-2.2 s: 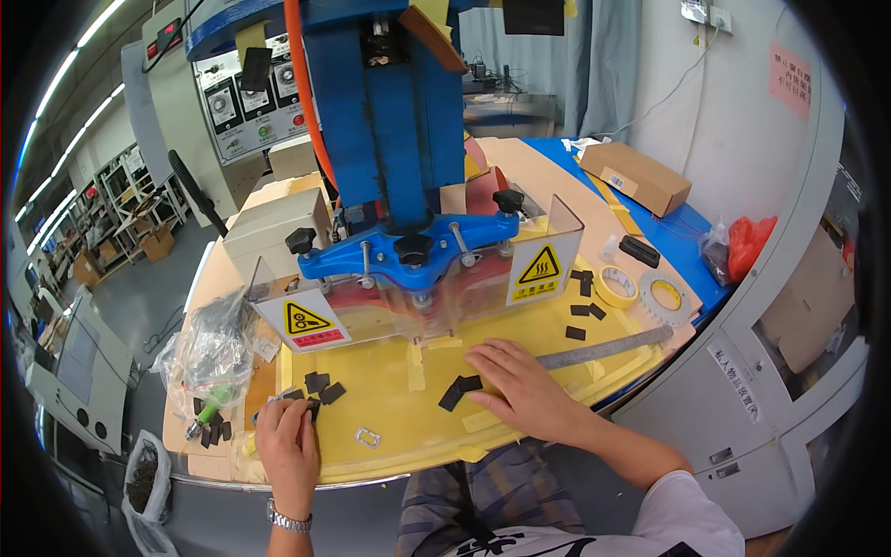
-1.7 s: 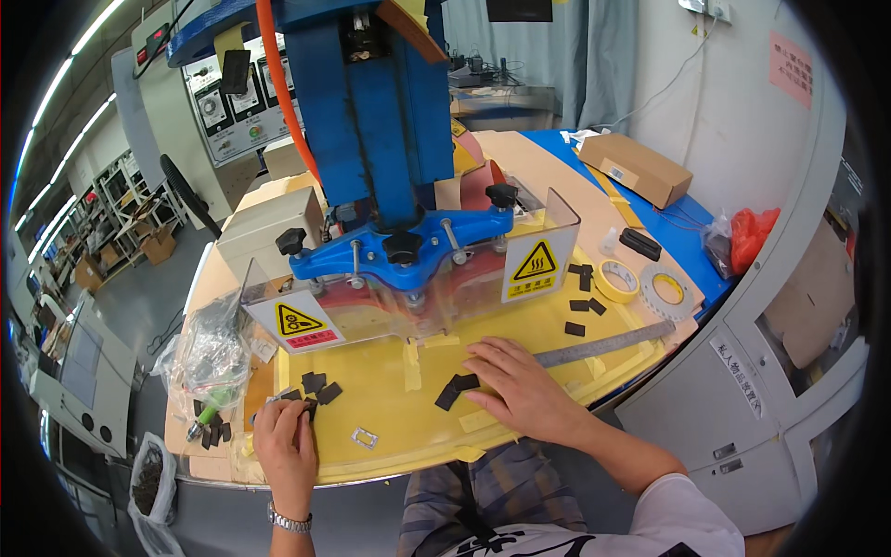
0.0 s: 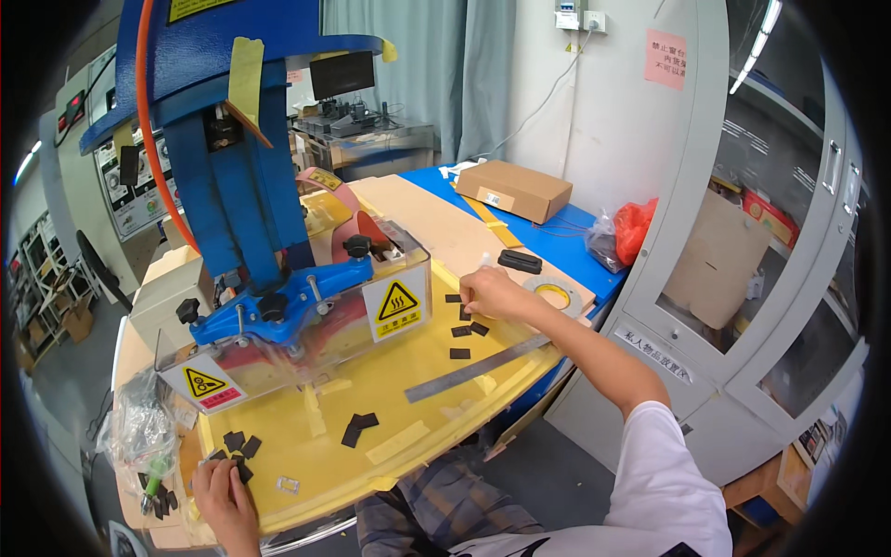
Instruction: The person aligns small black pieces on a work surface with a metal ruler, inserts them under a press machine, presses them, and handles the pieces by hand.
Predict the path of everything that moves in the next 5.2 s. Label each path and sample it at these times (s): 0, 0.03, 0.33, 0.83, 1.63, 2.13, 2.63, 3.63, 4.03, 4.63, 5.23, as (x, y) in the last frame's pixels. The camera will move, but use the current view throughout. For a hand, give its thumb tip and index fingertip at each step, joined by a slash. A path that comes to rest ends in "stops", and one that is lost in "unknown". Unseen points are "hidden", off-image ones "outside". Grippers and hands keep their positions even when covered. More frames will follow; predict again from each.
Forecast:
small black rectangular piece: (465, 312) (464, 312) (467, 325) (355, 476) (347, 482) (349, 485) (349, 488) (344, 490) (346, 491) (359, 450) (345, 434)
left hand: (231, 475)/(230, 471) (231, 475)/(230, 471) (241, 487)/(243, 479) (350, 481)/(360, 484) (336, 481)/(345, 485) (349, 489)/(358, 492) (346, 490)/(357, 494) (336, 489)/(343, 491) (340, 488)/(345, 492) (347, 452)/(350, 458) (330, 424)/(332, 433)
right hand: (466, 311)/(468, 302) (466, 310)/(468, 301) (468, 324)/(464, 320) (373, 471)/(360, 457) (370, 478)/(361, 468) (367, 481)/(373, 482) (367, 485)/(348, 467) (370, 490)/(352, 469) (366, 488)/(353, 469) (365, 453)/(360, 444) (378, 441)/(356, 418)

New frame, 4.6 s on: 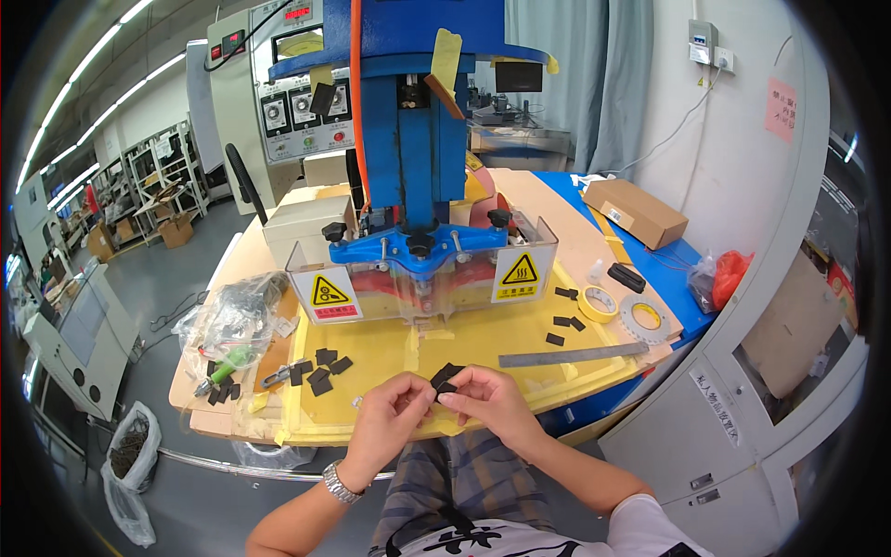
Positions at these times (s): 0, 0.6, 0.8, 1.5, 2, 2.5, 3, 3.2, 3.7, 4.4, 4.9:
small black rectangular piece: (444, 390) (436, 376) (445, 332) (429, 328) stops
left hand: (430, 392)/(429, 399) (422, 366)/(420, 375) (396, 363)/(392, 360) (401, 349)/(414, 324) (404, 355)/(419, 329) (408, 348)/(416, 326) (409, 349)/(419, 326) (407, 351)/(420, 326) (404, 351)/(418, 330) (408, 349)/(425, 323) (396, 351)/(412, 329)
right hand: (445, 398)/(442, 390) (459, 393)/(446, 368) (458, 361)/(453, 332) (439, 355)/(438, 324) (443, 363)/(442, 326) (442, 361)/(440, 328) stops

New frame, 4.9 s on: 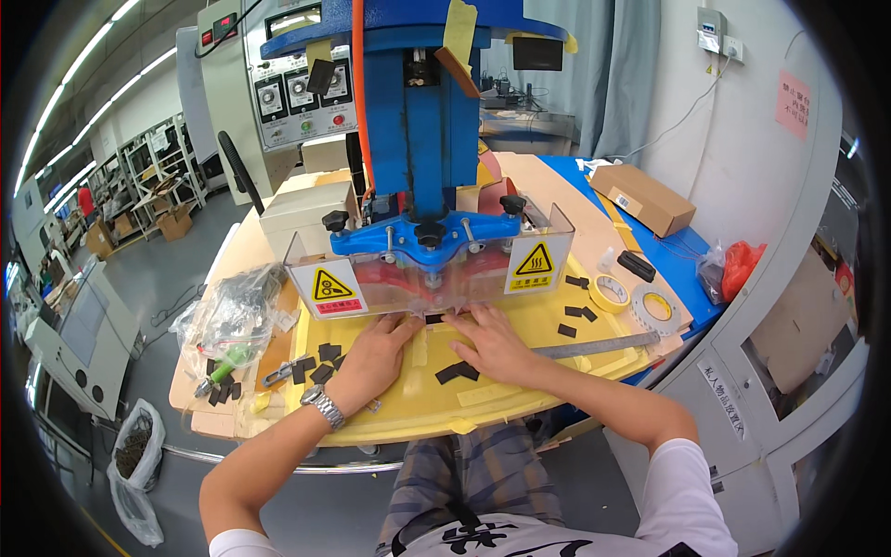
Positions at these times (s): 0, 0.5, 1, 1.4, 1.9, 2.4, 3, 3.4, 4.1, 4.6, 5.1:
small black rectangular piece: (469, 372) (469, 372) (469, 372) (469, 372) (469, 372) (469, 372) (469, 372) (472, 367) (477, 358) stops
left hand: (402, 344)/(418, 321) (406, 347)/(423, 323) (407, 343)/(423, 317) (411, 341)/(431, 312) (415, 345)/(432, 316) (416, 339)/(433, 309) (394, 436)/(412, 406) (319, 382)/(316, 368) (318, 374)/(309, 367) (318, 367)/(325, 372) (322, 374)/(330, 363)
right hand: (453, 346)/(448, 314) (455, 349)/(449, 320) (453, 347)/(450, 315) (453, 347)/(453, 313) (456, 348)/(450, 310) (459, 348)/(451, 312) (474, 378)/(468, 351) (472, 375)/(471, 361) (477, 364)/(476, 362) (482, 360)/(476, 358) (482, 358)/(469, 349)

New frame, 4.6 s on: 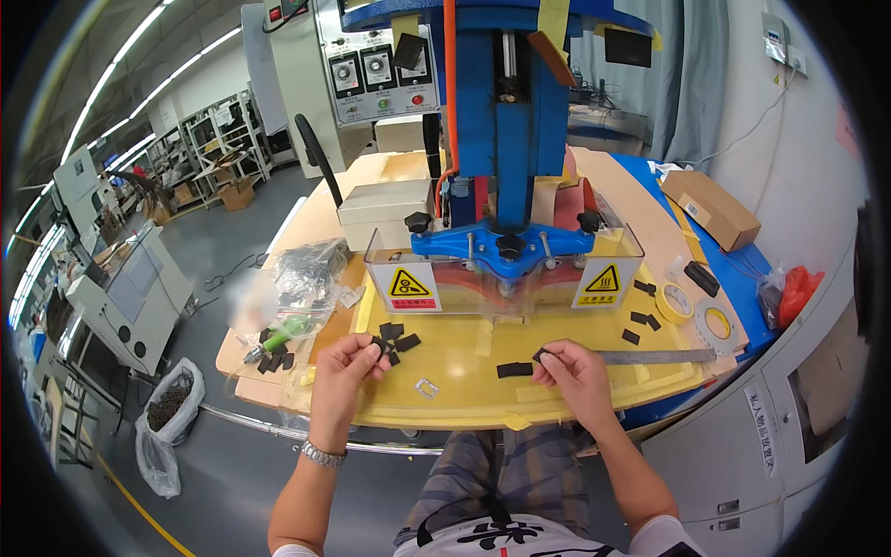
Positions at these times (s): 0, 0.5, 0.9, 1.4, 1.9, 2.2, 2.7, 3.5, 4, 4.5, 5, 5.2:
small black rectangular piece: (540, 356) (541, 351) (536, 356) (510, 371) (515, 368) stops
left hand: (378, 346)/(384, 353) (381, 354)/(390, 344) (387, 353)/(391, 341) (494, 381)/(499, 387) (487, 371)/(492, 369) (452, 368)/(455, 328) (483, 385)/(491, 357) (487, 390)/(488, 368) unknown
right hand: (544, 357)/(538, 355) (544, 355)/(532, 344) (538, 363)/(532, 355) (526, 388)/(508, 367) (522, 383)/(521, 357) (534, 382)/(532, 358) (532, 383)/(530, 359) (529, 384)/(531, 358) (531, 386)/(532, 361) (548, 366)/(542, 350) (538, 365)/(530, 331) (532, 367)/(527, 334)

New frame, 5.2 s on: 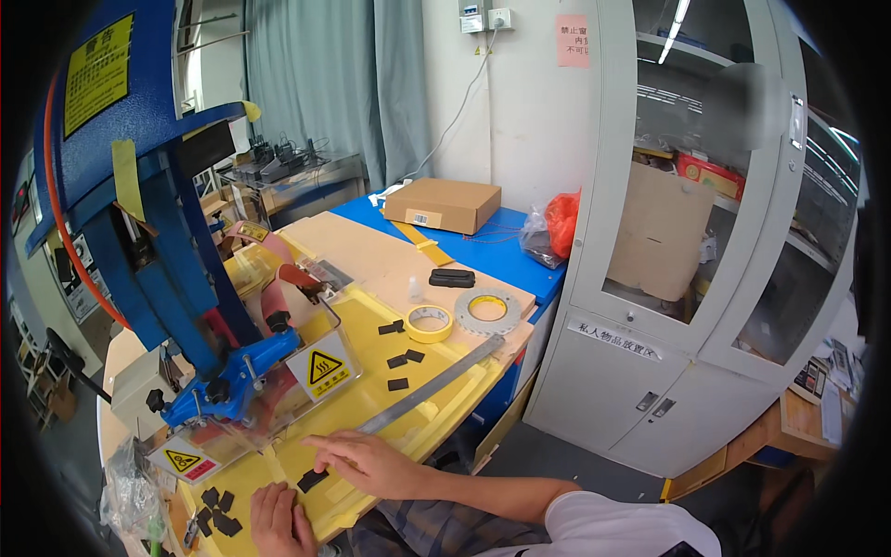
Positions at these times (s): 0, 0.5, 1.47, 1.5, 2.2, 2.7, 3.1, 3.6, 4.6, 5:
small black rectangular piece: hidden hidden (288, 420) (288, 420) (293, 498) (302, 524) (307, 528) (308, 527) (314, 533) (317, 533)
left hand: (295, 506)/(290, 493) (300, 504)/(295, 492) (310, 504)/(299, 491) (310, 504)/(299, 491) (287, 512)/(291, 507) (289, 528)/(301, 530) (301, 533)/(309, 534) (303, 538)/(313, 536) (310, 542)/(318, 540) (313, 542)/(320, 541)
right hand: (331, 463)/(306, 440) (329, 463)/(314, 452) (288, 414)/(295, 419) (288, 414)/(295, 419) (301, 495)/(306, 493) (318, 533)/(324, 533) (323, 540)/(296, 515) (327, 539)/(291, 518) (319, 531)/(299, 521) (319, 525)/(317, 526)

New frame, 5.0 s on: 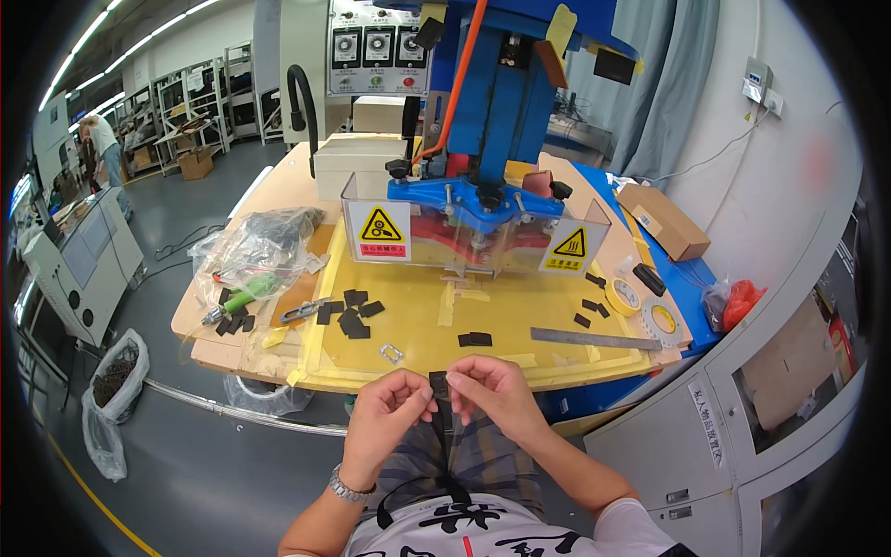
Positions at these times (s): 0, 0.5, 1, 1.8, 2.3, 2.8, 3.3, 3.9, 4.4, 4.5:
small black rectangular piece: (439, 384) (442, 386) (449, 380) (423, 350) (424, 345) (447, 354) (459, 358) stops
metal ruler: (597, 340) (597, 340) (597, 340) (600, 340) (605, 337) (588, 353) (583, 347) stops
left hand: (427, 389)/(431, 392) (432, 391)/(436, 396) (430, 378)/(433, 378) (417, 353)/(415, 341) (419, 350)/(418, 346) (439, 359)/(442, 351) (450, 363)/(455, 358) stops
right hand: (452, 378)/(443, 379) (453, 379)/(448, 384) (460, 389)/(460, 391) (548, 344)/(554, 328) (548, 333)/(552, 320) (492, 360)/(491, 330) (478, 359)/(475, 328) (477, 362)/(474, 331) stops

